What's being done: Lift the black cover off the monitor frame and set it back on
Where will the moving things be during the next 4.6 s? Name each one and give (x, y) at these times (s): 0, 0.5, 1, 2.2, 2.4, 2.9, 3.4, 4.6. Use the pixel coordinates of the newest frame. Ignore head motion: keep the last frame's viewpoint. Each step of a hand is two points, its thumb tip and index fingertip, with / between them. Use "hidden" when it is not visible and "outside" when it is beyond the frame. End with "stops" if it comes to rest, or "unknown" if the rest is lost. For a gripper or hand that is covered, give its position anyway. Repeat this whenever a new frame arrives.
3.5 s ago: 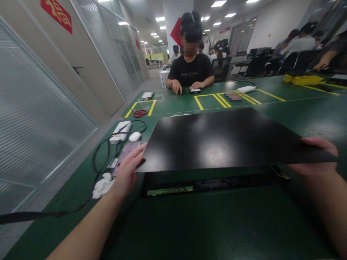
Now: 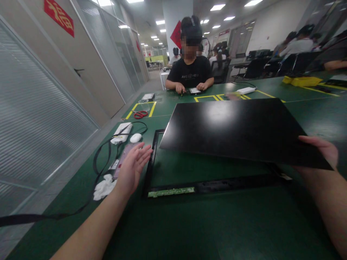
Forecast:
black flat cover panel: (236, 130) (213, 148) (195, 150) (202, 151) (202, 151) (202, 151) (202, 153) (206, 153)
left hand: (139, 148)/(144, 144) (146, 156)/(152, 145) (139, 156)/(143, 139) (152, 158)/(152, 148) (154, 158)/(152, 149) (158, 160)/(155, 148) (160, 164)/(155, 153) (160, 167)/(157, 156)

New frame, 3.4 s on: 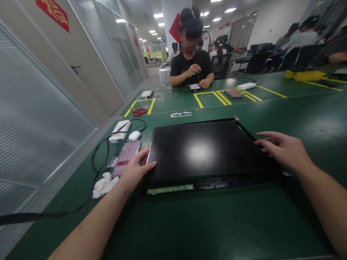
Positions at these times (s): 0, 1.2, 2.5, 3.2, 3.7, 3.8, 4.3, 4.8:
left hand: (159, 162)/(154, 150) (159, 164)/(156, 153) (158, 165)/(154, 155) (158, 164)/(155, 154) (157, 166)/(156, 155) (158, 166)/(156, 155) (160, 168)/(158, 153) (158, 167)/(160, 155)

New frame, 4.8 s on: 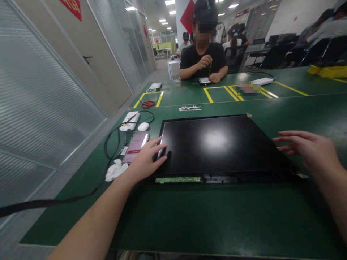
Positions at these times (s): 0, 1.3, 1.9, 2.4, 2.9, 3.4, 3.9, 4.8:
left hand: (166, 158)/(168, 147) (179, 191)/(182, 158) (155, 160)/(161, 150) (156, 161)/(161, 158) (154, 161)/(162, 157) (168, 171)/(172, 160) (162, 173)/(170, 161) (166, 173)/(173, 168)
right hand: (283, 141)/(279, 135) (280, 140)/(276, 138) (271, 145)/(268, 141) (271, 146)/(268, 142) (274, 148)/(266, 141) (271, 147)/(265, 141) (277, 148)/(268, 140) (276, 148)/(269, 141)

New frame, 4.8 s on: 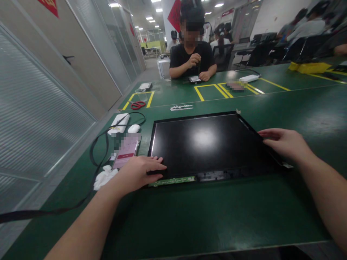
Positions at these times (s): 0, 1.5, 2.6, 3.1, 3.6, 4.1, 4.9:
black flat cover panel: (205, 144) (206, 140) (206, 140) (202, 140) (201, 141) (203, 134) (230, 126)
left hand: (160, 176)/(167, 170) (150, 150)/(146, 137) (151, 151)/(147, 142) (158, 150)/(155, 140) (160, 153)/(158, 141) (154, 152)/(151, 132) (156, 149)/(163, 145)
right hand: (264, 141)/(258, 135) (264, 140)/(259, 135) (264, 140)/(258, 135) (264, 140)/(258, 135) (261, 139)/(255, 135) (259, 131)/(256, 134) (310, 121)/(301, 123)

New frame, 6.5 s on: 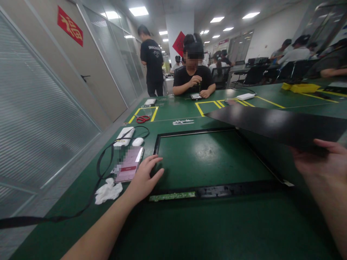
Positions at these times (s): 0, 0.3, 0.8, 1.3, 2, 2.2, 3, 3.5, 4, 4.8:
black flat cover panel: (282, 126) (244, 133) (216, 147) (196, 152) (199, 155) (199, 154) (203, 155) stops
left hand: (162, 169)/(163, 161) (152, 155)/(154, 152) (157, 166)/(158, 151) (142, 158)/(146, 145) (154, 162)/(156, 148) (154, 162)/(155, 148) (160, 163)/(160, 152) (160, 165)/(161, 151) (161, 167)/(160, 153) (161, 169)/(159, 154)
right hand: (313, 143)/(321, 139) (303, 142)/(303, 140) (286, 143)/(267, 134) (263, 154)/(252, 147) (267, 145)/(262, 146) (265, 146)/(261, 146) (267, 146)/(265, 145) (261, 149)/(259, 145) (262, 151)/(259, 150) (256, 158)/(252, 153)

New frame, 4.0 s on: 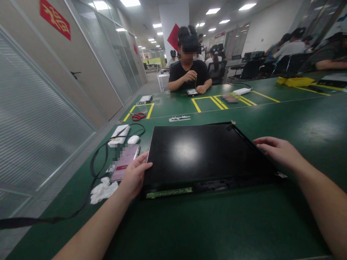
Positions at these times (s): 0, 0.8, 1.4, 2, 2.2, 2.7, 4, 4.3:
right hand: (257, 145)/(254, 144) (251, 152)/(248, 147) (250, 152)/(248, 147) (253, 152)/(249, 148) (252, 152)/(249, 148) (255, 174)/(249, 146) (256, 174)/(246, 147) (255, 174)/(246, 147)

